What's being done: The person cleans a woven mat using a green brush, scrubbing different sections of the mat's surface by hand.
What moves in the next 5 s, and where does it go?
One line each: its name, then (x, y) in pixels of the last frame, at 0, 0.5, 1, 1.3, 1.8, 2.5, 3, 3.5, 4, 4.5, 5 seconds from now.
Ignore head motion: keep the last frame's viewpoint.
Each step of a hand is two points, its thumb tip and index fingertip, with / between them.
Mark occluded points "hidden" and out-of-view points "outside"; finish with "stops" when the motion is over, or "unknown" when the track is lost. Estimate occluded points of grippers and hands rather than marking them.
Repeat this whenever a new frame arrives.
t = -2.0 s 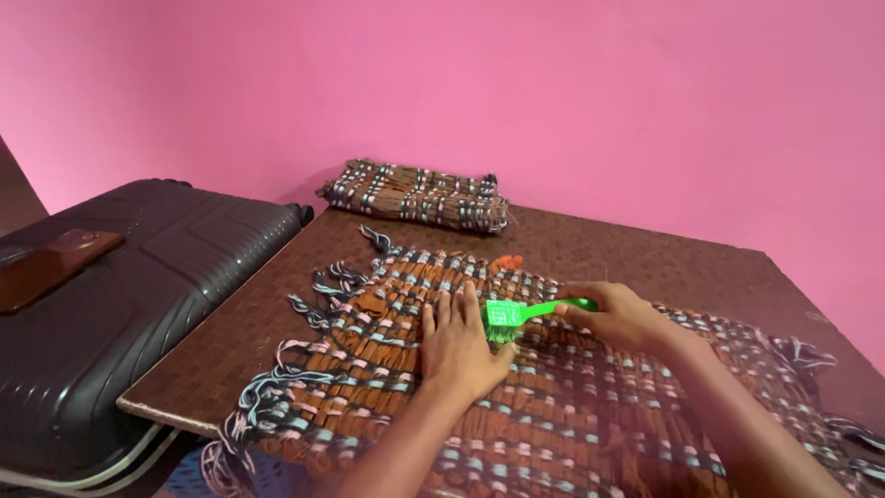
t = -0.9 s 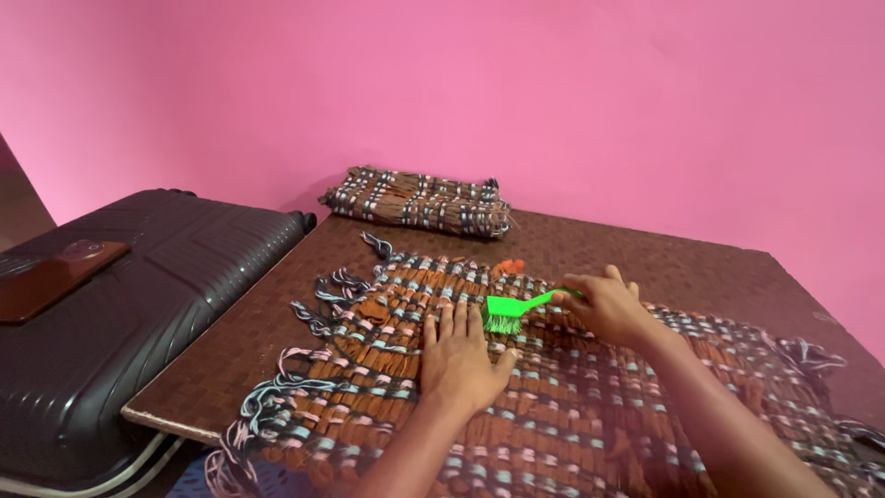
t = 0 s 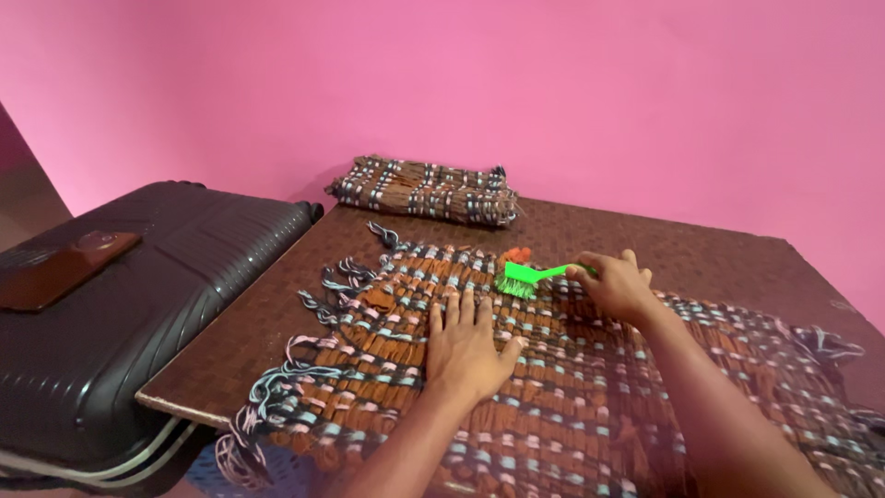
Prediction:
green scrub brush: (541, 275) (544, 265) (554, 254) (556, 247) (584, 228) (576, 250) (547, 293) (545, 303) (542, 307) (542, 303) (544, 297)
left hand: (519, 338)/(481, 296) (521, 339)/(482, 297) (525, 338)/(485, 297) (523, 336)/(484, 295) (522, 337)/(485, 294) (515, 340)/(479, 294) (533, 335)/(480, 281) (531, 339)/(479, 282) (539, 340)/(480, 286) unknown
right hand: (569, 271)/(578, 266) (570, 260)/(580, 260) (578, 249)/(589, 244) (578, 241)/(589, 241) (602, 241)/(613, 235) (610, 257)/(622, 256) (585, 288)/(583, 278) (578, 294)/(572, 280) (570, 301)/(576, 281) (566, 300)/(572, 287) (566, 290)/(575, 278)

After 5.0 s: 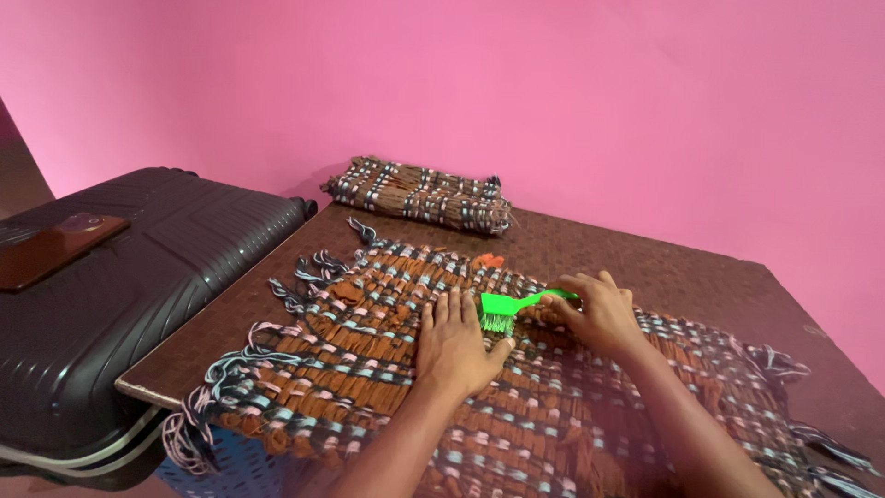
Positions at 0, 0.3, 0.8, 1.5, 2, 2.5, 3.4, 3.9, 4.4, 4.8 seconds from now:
green scrub brush: (523, 304) (522, 300) (530, 289) (535, 275) (539, 268) (542, 264) (543, 259) (556, 252) (557, 274) (548, 309)
right hand: (544, 299)/(554, 288) (544, 294)/(556, 283) (552, 289)/(564, 280) (553, 272)/(566, 263) (553, 270)/(566, 261) (555, 265)/(570, 260) (558, 258)/(572, 252) (572, 261)/(586, 255) (591, 280)/(592, 276) (582, 301)/(578, 283)

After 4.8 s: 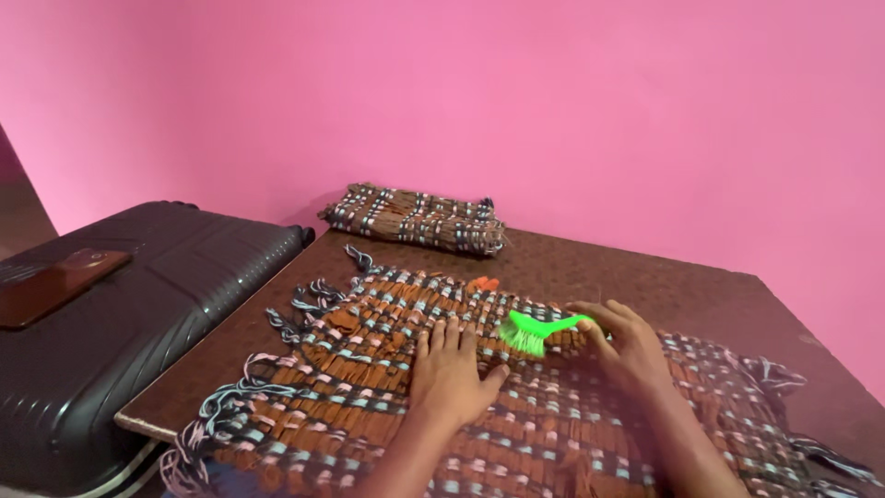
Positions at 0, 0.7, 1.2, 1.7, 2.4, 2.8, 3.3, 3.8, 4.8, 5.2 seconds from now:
green scrub brush: (546, 329) (548, 344) (552, 340) (552, 343) (555, 333) (541, 333) (528, 346) (526, 344) (536, 316) (541, 306)
left hand: (506, 367)/(467, 322) (497, 369)/(457, 303) (495, 365)/(499, 330) (490, 357)/(488, 361) (474, 327)/(468, 344) (481, 325)/(463, 287) (507, 369)/(489, 332) (512, 370)/(479, 315) stops
right hand: (580, 321)/(575, 303) (583, 333)/(590, 328) (587, 326)/(595, 335) (585, 331)/(600, 337) (591, 324)/(607, 334) (576, 320)/(586, 333) (564, 340)/(570, 331) (549, 340)/(569, 313) (556, 312)/(579, 305) (559, 305)/(583, 299)

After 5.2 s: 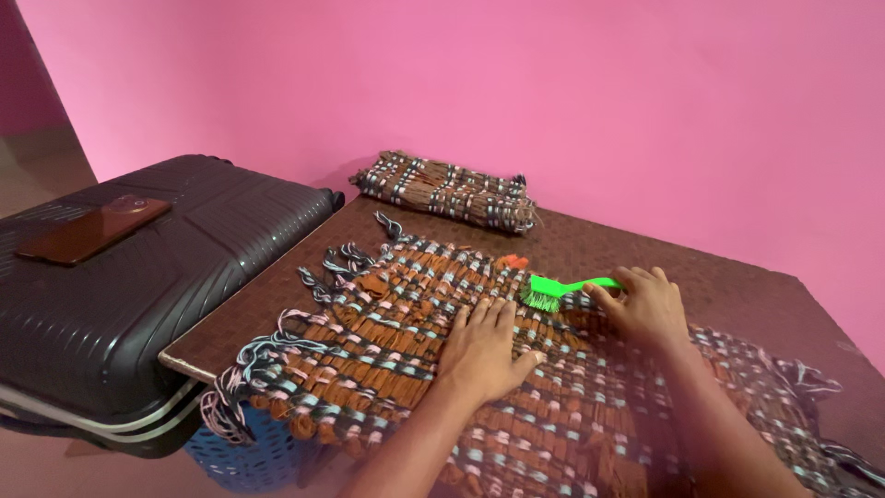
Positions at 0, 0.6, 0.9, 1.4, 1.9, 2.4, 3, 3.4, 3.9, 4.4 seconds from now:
green scrub brush: (567, 289) (571, 277) (572, 272) (573, 268) (598, 259) (607, 285) (582, 282) (562, 328) (572, 329) (572, 330)
left hand: (538, 355)/(506, 299) (537, 354)/(514, 306) (538, 355)/(514, 306) (537, 354)/(515, 305) (537, 352)/(515, 304) (541, 356)/(512, 309) (526, 359)/(498, 310) (524, 358)/(501, 303) (573, 371)/(531, 286) (566, 364)/(517, 283)
right hand: (586, 289)/(611, 286) (589, 278)/(620, 287) (589, 273)/(618, 282) (589, 268)/(621, 279) (604, 266)/(634, 276) (625, 297)/(650, 310) (608, 297)/(616, 324) (595, 329)/(602, 319) (596, 331)/(607, 304) (596, 329)/(618, 320)

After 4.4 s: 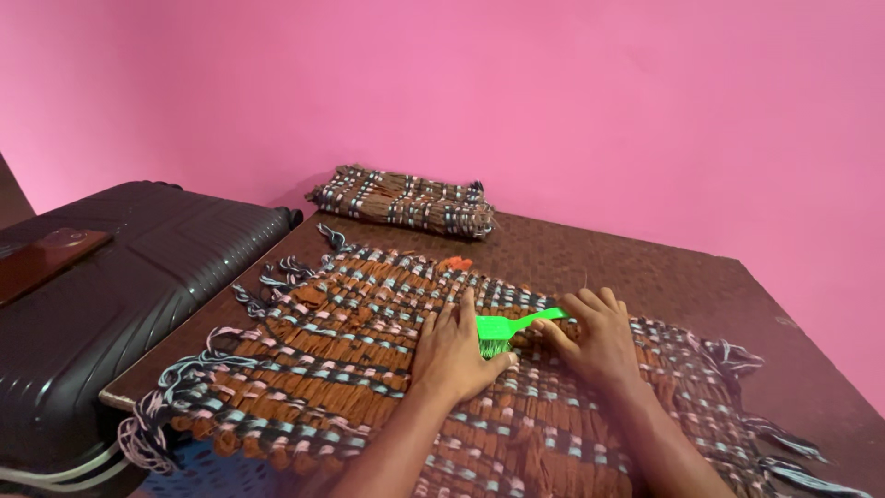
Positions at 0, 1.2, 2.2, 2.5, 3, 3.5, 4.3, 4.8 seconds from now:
left hand: (512, 361)/(462, 285) (512, 356)/(470, 299) (512, 357)/(470, 302) (511, 357)/(470, 303) (511, 356)/(471, 303) (511, 358)/(465, 297) (509, 357)/(493, 291) (507, 356)/(494, 298)

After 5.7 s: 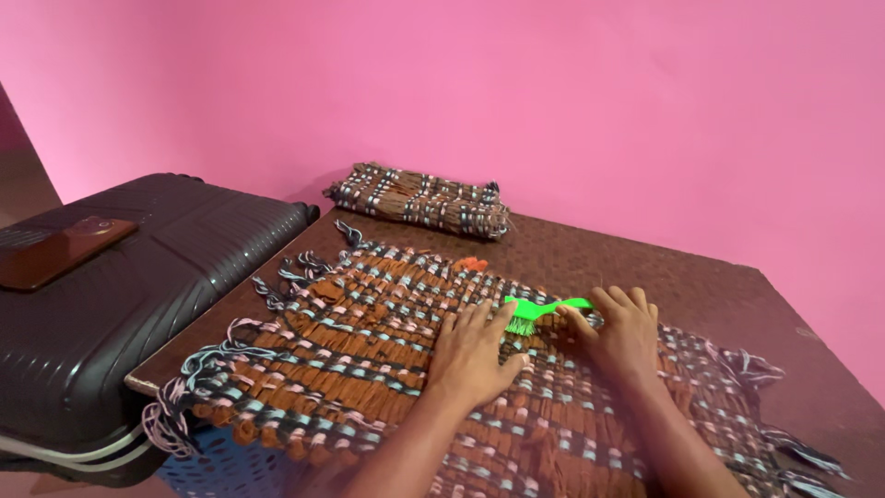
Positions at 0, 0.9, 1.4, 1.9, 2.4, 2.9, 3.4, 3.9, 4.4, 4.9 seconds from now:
green scrub brush: (543, 310) (544, 299) (549, 290) (548, 281) (552, 275) (583, 274) (561, 319) (550, 335) (558, 333) (560, 336)
left hand: (523, 360)/(508, 299) (525, 360)/(506, 312) (524, 360)/(506, 319) (523, 362)/(505, 324) (524, 364)/(505, 325) (523, 363)/(503, 325) (521, 363)/(490, 303) (553, 375)/(507, 289) (552, 365)/(516, 297) (549, 363)/(520, 301)
right hand: (563, 312)/(589, 310) (566, 300)/(587, 295) (565, 291)/(587, 285) (563, 282)/(589, 282) (563, 277)/(590, 281) (595, 285)/(622, 290) (593, 319)/(597, 309) (578, 334)/(586, 315) (580, 334)/(587, 315) (582, 333)/(601, 324)

